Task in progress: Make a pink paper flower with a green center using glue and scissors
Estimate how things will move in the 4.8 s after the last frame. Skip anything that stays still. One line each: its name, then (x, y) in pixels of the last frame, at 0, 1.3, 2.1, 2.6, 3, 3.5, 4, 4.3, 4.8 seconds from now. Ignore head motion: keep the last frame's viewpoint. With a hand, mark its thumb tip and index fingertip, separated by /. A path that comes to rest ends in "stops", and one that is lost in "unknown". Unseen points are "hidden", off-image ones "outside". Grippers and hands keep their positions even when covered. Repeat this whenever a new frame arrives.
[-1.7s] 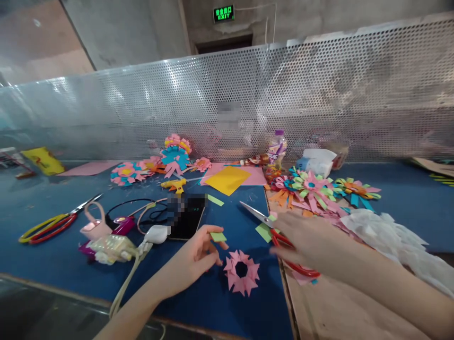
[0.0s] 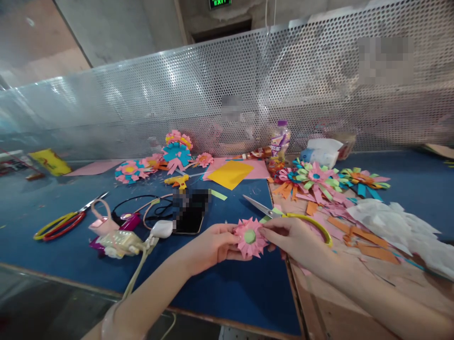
red and yellow scissors: (284, 220) (288, 217) (324, 202) (352, 175) (327, 198) (333, 204) (332, 207) (331, 208) (332, 211)
pink paper flower ring: (250, 238) (265, 230) stops
small green paper center piece: (250, 237) (262, 197) (365, 248) (291, 161) (302, 158) (308, 161) (307, 163) (305, 162) (301, 159)
left hand: (243, 241)/(253, 236) (265, 203)/(260, 203) (379, 260)/(349, 252) (294, 162)/(288, 163) (305, 160)/(295, 167) (308, 164)/(300, 170) (307, 165)/(300, 170) (306, 163)/(301, 166) (300, 157)/(298, 159)
right hand: (259, 229)/(259, 239) (298, 223)/(297, 217) (346, 237)/(334, 207) (336, 190)/(338, 197) (321, 213)/(321, 213) (327, 219)/(322, 217) (330, 223)/(335, 224) (330, 223)/(338, 227) (329, 223)/(337, 229)

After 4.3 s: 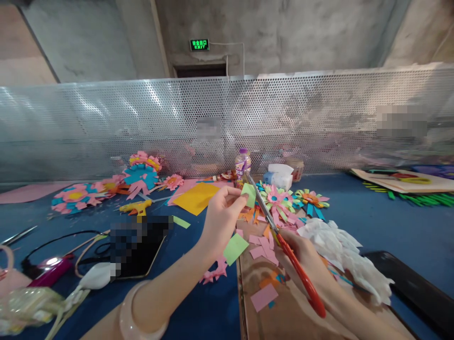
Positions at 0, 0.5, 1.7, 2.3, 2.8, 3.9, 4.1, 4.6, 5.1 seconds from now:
red and yellow scissors: (278, 237) (279, 239) (286, 231) (281, 241) (281, 244) (282, 246) (283, 247) (289, 240) (284, 242)
small green paper center piece: (248, 195) (245, 193) (238, 186) (250, 195) (252, 196) (246, 192) (243, 191) (241, 185) (251, 194)
left hand: (249, 197)/(246, 199) (243, 192)/(244, 192) (238, 184)/(235, 180) (251, 197)/(244, 197) (252, 198)/(246, 200) (243, 192)/(240, 192) (240, 190)/(239, 191) (240, 185)/(242, 183) (250, 191)/(247, 190)
right hand: (278, 252)/(284, 257) (278, 252)/(284, 259) (274, 238)/(278, 251) (268, 241)/(277, 258) (270, 245)/(275, 260) (276, 253)/(284, 266) (276, 253)/(285, 266) (276, 243)/(279, 256) (271, 241)/(281, 258)

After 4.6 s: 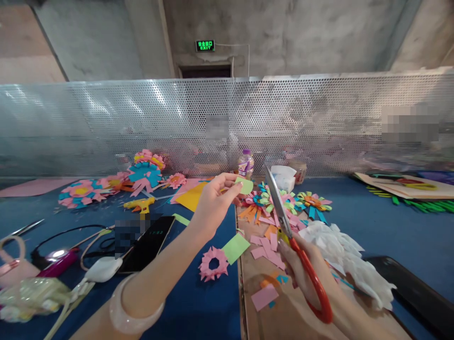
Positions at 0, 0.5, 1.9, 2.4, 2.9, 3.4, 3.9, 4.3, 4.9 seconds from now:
small green paper center piece: (245, 185) (255, 194) (251, 193) (251, 190) (251, 192) (254, 194) (250, 192) (247, 189) (247, 190)
left hand: (244, 185)/(246, 183) (254, 191)/(251, 190) (252, 190)/(252, 190) (252, 193)/(251, 187) (253, 194)/(252, 194) (258, 195)/(254, 198) (253, 193)/(253, 196) (249, 188)/(249, 194) (250, 191)/(247, 185)
right hand: (278, 244)/(281, 257) (273, 241)/(283, 258) (278, 251)/(288, 266) (273, 242)/(277, 249) (275, 242)/(283, 259) (276, 245)/(285, 260) (277, 245)/(286, 262) (276, 247)/(287, 264) (274, 240)/(280, 254)

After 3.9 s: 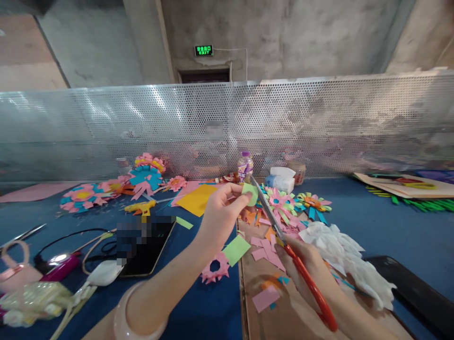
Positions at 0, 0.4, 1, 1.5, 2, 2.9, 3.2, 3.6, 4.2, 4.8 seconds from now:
red and yellow scissors: (287, 247) (286, 248) (287, 243) (285, 246) (286, 247) (291, 241) (287, 242) (288, 248) (287, 248) (291, 258)
small green paper center piece: (250, 194) (246, 191) (246, 192) (248, 195) (247, 194) (244, 190) (250, 195) (250, 195) (248, 195) (214, 211)
left hand: (252, 194)/(252, 198) (248, 190)/(248, 195) (249, 192)/(246, 187) (253, 195)/(247, 192) (250, 193)/(247, 191) (245, 189)/(242, 187) (250, 193)/(247, 191) (250, 193)/(246, 190) (249, 194)/(246, 190) (215, 207)/(214, 204)
right hand: (277, 246)/(286, 262) (276, 248)/(288, 264) (274, 241)/(280, 254) (274, 245)/(284, 260) (275, 248)/(280, 262) (276, 244)/(284, 258) (275, 244)/(283, 261) (278, 245)/(286, 267) (277, 247)/(283, 263) (290, 251)/(297, 262)

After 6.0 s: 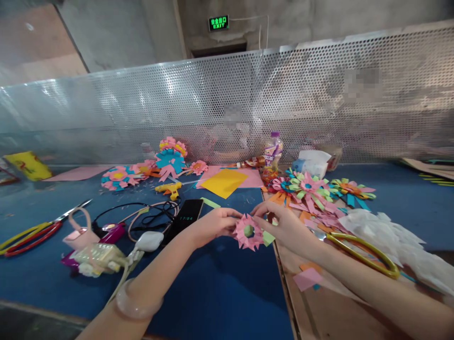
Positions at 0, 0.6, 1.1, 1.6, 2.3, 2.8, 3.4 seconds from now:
red and yellow scissors: (342, 246) (342, 246) (342, 246) (342, 246) (342, 246) (352, 243) (361, 240)
pink paper flower ring: (249, 231) (250, 229) (249, 228) (248, 226) (259, 210) (275, 224) (370, 297)
small green paper center piece: (248, 230) (249, 229) (249, 227) (248, 225) (229, 225) (230, 224) (232, 222)
left hand: (243, 224)/(247, 221) (244, 214)/(250, 218) (247, 233)/(252, 216) (245, 232)/(250, 211) (240, 216)/(239, 214) (277, 221)/(272, 219) (370, 290)/(345, 271)
right hand: (257, 218)/(256, 222) (260, 220)/(260, 224) (259, 222)/(253, 223) (257, 230)/(249, 219) (267, 215)/(266, 206) unknown

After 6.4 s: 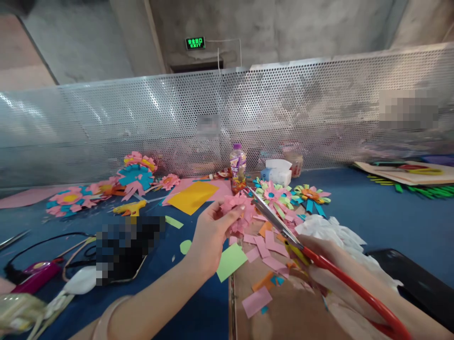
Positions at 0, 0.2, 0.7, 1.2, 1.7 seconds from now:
right hand: (310, 273)/(302, 267) (305, 272)/(301, 268) (306, 276)/(301, 274) (308, 278)/(301, 275) (305, 277)/(301, 278)

